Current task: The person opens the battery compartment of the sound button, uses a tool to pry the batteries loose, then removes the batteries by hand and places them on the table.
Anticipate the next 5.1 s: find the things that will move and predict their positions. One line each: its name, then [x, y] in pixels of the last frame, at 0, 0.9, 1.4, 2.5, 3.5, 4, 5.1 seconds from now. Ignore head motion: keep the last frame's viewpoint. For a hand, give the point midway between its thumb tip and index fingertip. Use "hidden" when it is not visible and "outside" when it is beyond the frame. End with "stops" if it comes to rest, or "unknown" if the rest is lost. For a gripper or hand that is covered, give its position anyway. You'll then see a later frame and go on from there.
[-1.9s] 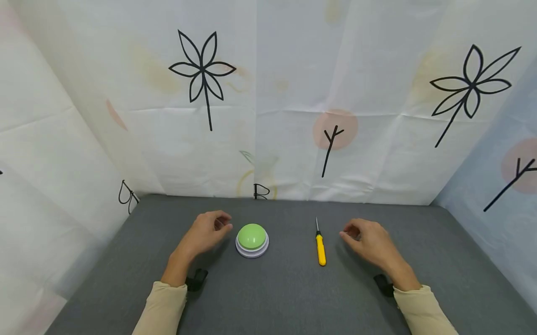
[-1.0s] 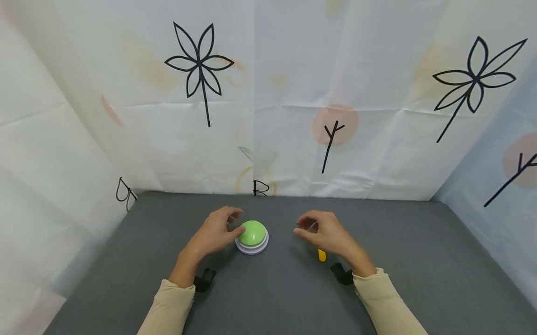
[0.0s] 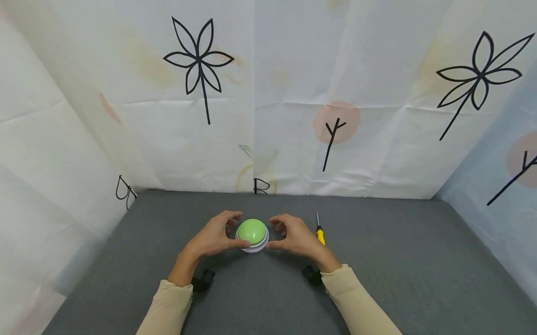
green and white sound button: [252, 235] [252, 235] [259, 228] [278, 221] [283, 228] [285, 237] [285, 243]
white battery cover: hidden hidden hidden hidden [284, 224] [285, 228] [285, 236]
left hand: [244, 230] [246, 237] [254, 232] [270, 225] [274, 223] [275, 229] [279, 247]
right hand: [266, 235] [258, 237] [267, 228] [289, 224] [297, 225] [299, 231] [296, 235]

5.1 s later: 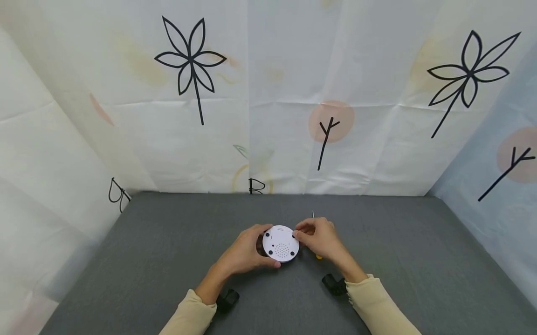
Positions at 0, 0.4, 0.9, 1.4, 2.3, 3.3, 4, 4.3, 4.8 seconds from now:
yellow-handled screwdriver: [319, 257] [319, 257] [319, 257] [319, 257] [319, 257] [319, 257] [319, 257] [317, 236] [326, 230]
white battery cover: [280, 235] [281, 236] [282, 238] [284, 238] [304, 234] [304, 238] stops
right hand: [292, 234] [285, 237] [286, 240] [288, 235] [309, 233] [307, 235] [316, 238] [316, 240] [324, 233]

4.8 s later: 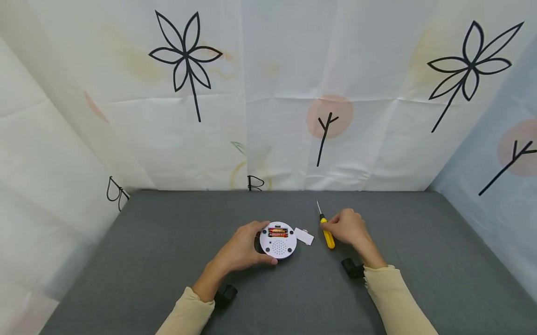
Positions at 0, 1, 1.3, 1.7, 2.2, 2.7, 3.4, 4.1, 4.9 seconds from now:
yellow-handled screwdriver: [326, 227] [322, 204] [318, 207] [316, 218] [314, 223] [312, 223] [312, 223] [314, 224] [317, 221]
right hand: [323, 230] [320, 207] [318, 209] [316, 222] [313, 226] [311, 226] [311, 227] [313, 227] [317, 224]

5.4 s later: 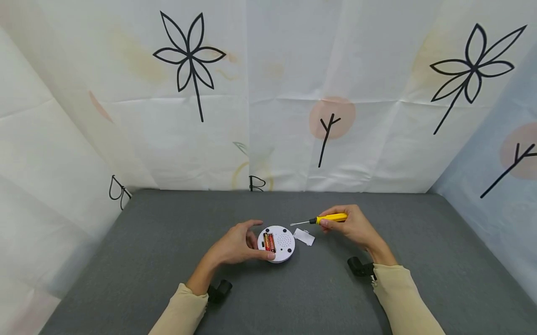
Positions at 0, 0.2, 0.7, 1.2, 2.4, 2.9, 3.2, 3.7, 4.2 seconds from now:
yellow-handled screwdriver: [320, 220] [319, 221] [317, 222] [315, 224] [311, 230] [310, 230] [310, 229] [319, 221] [334, 216]
red and gold battery: [267, 243] [269, 247] [271, 252] [276, 251] [273, 244] stops
left hand: [266, 240] [266, 242] [263, 254] [272, 246] [272, 240] stops
right hand: [319, 223] [318, 224] [316, 226] [314, 228] [310, 234] [310, 231] [311, 230] [318, 224] [334, 218]

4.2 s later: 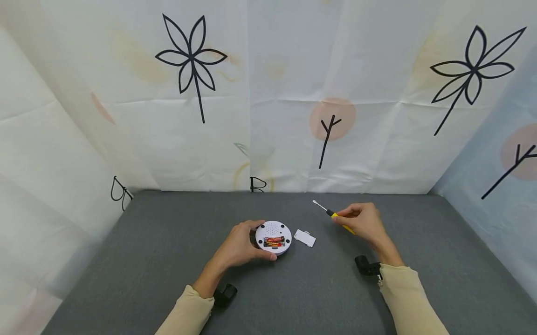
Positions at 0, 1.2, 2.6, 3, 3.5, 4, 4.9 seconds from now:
yellow-handled screwdriver: [335, 217] [339, 235] [339, 241] stops
red and gold battery: [274, 239] [274, 239] [277, 241] [314, 222] [315, 226] hidden hidden
red and gold battery: [274, 245] [274, 245] [274, 245] [274, 245] [274, 245] [274, 245] [290, 232]
right hand: [335, 219] [339, 237] [286, 241] [318, 225] [320, 230] [292, 237] [292, 237]

